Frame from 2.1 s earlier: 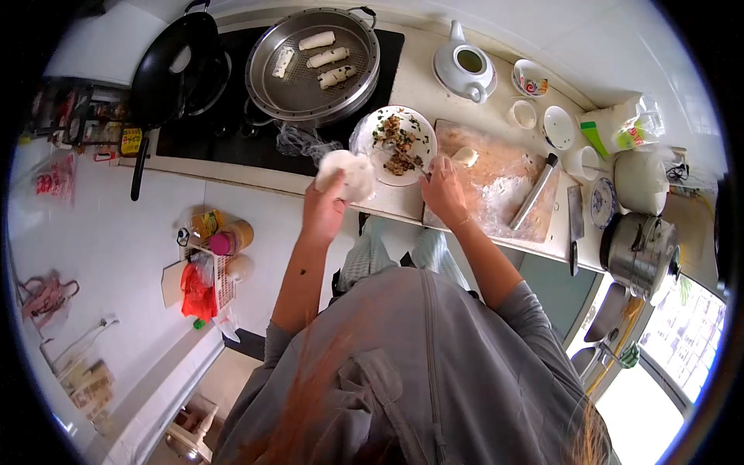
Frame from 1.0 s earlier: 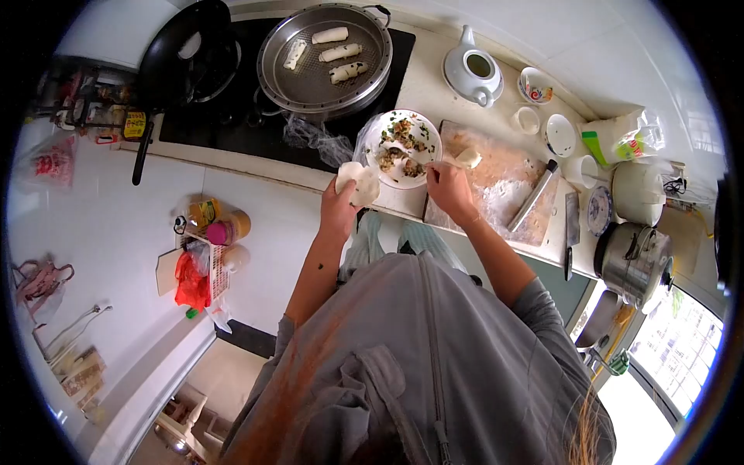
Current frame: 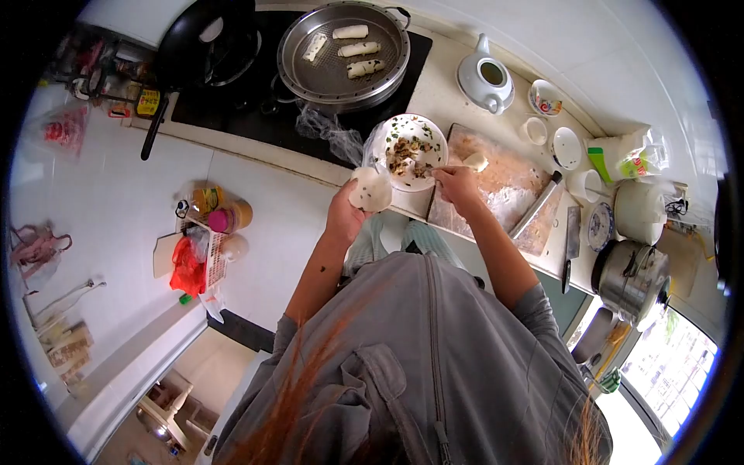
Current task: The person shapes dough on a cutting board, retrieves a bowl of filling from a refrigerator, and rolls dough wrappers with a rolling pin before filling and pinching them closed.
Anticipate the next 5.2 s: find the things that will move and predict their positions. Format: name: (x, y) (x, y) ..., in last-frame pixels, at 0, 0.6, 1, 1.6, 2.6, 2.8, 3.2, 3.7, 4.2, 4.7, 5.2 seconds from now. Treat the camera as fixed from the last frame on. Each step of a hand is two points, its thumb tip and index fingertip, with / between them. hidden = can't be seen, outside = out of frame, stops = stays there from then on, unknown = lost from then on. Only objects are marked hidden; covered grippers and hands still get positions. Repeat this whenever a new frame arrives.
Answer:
round dough wrapper: (370, 189) (411, 157) (404, 158) (382, 161) (358, 169) (362, 167) (355, 173) (361, 179) (353, 179) (404, 153) (409, 150)
metal spoon: (428, 170) (429, 165) (425, 171) (436, 152) (425, 167) (431, 167) (411, 168) (413, 168) (418, 160) (431, 157) (436, 158)
left hand: (353, 180)/(366, 173) (390, 144)/(408, 140) (384, 145)/(402, 139) (361, 154)/(377, 146) (336, 168)/(354, 155) (339, 166)/(357, 154) (334, 173)/(349, 161) (341, 178)/(355, 167) (336, 177)/(349, 165) (382, 147)/(399, 137) (385, 142)/(404, 132)
right hand: (433, 171)/(430, 176) (449, 205)/(445, 180) (449, 198)/(441, 182) (454, 178)/(449, 170) (433, 169)/(426, 167) (438, 171)/(431, 170) (413, 176)/(413, 180) (414, 179)/(415, 180) (431, 174)/(424, 170) (450, 199)/(449, 175) (454, 200)/(451, 175)

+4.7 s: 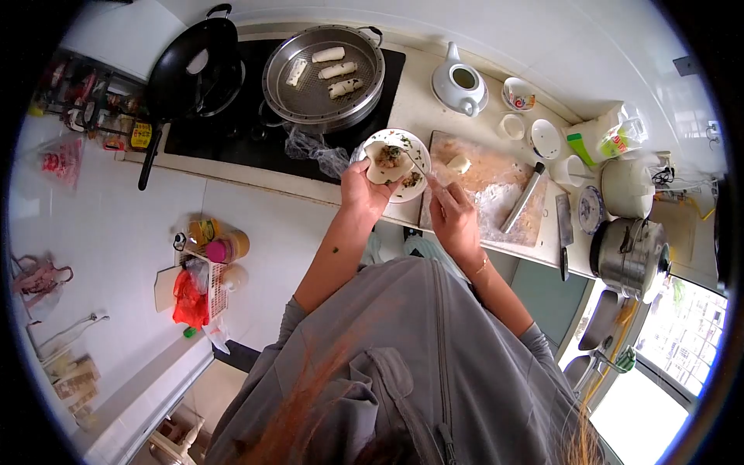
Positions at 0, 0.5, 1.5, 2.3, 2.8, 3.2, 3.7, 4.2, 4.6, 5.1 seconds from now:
round dough wrapper: (388, 162) (392, 158) (373, 167) (391, 187) (483, 208) (484, 208) (483, 207) (486, 209) stops
metal spoon: (414, 163) (419, 163) (411, 164) (419, 186) (408, 172) stops
left hand: (367, 158)/(382, 148) (369, 153)/(386, 143) (350, 163)/(368, 149) (374, 167)/(393, 169) (479, 198)/(481, 196) (474, 211)/(471, 204) (475, 201)/(471, 198) (485, 198)/(483, 192) (484, 199)/(484, 192) (481, 212)/(486, 199)
right hand: (436, 198)/(431, 175) (439, 197)/(434, 174) (430, 185)/(427, 172) (433, 196)/(440, 184) (497, 209)/(493, 206) (498, 208)/(496, 210) (495, 202)/(497, 203) (496, 201)/(494, 197) (498, 202)/(497, 198) (494, 212)/(495, 203)

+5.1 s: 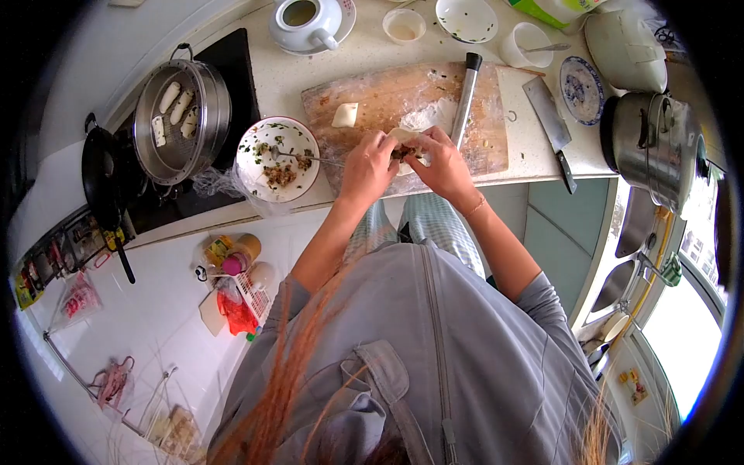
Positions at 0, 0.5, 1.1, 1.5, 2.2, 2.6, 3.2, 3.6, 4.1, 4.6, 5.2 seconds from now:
left hand: (396, 163)/(394, 145) (291, 164)/(278, 159) (392, 143)/(395, 128) (397, 144)/(396, 134) (400, 145)/(396, 137) (392, 142)/(389, 137) (396, 144)/(395, 134) (393, 143)/(394, 137) (397, 145)/(394, 136) (394, 145)/(391, 137) (393, 153)/(391, 146)
right hand: (411, 157)/(410, 143) (420, 134)/(422, 126) (420, 146)/(417, 138) (416, 146)/(415, 141) (412, 144)/(414, 140) (409, 147)/(410, 143) stops

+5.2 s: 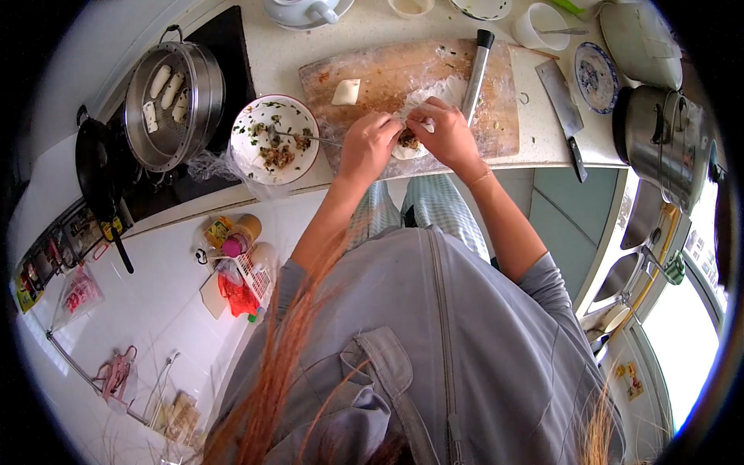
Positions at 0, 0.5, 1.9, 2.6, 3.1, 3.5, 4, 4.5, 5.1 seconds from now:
left hand: (398, 133)/(396, 126) (407, 123)/(400, 116) (407, 127)/(400, 120) (396, 123)/(391, 116) (399, 132)/(396, 125) (402, 122)/(397, 116) (393, 128)/(390, 121) (398, 132)/(394, 123) (396, 119)/(388, 113)

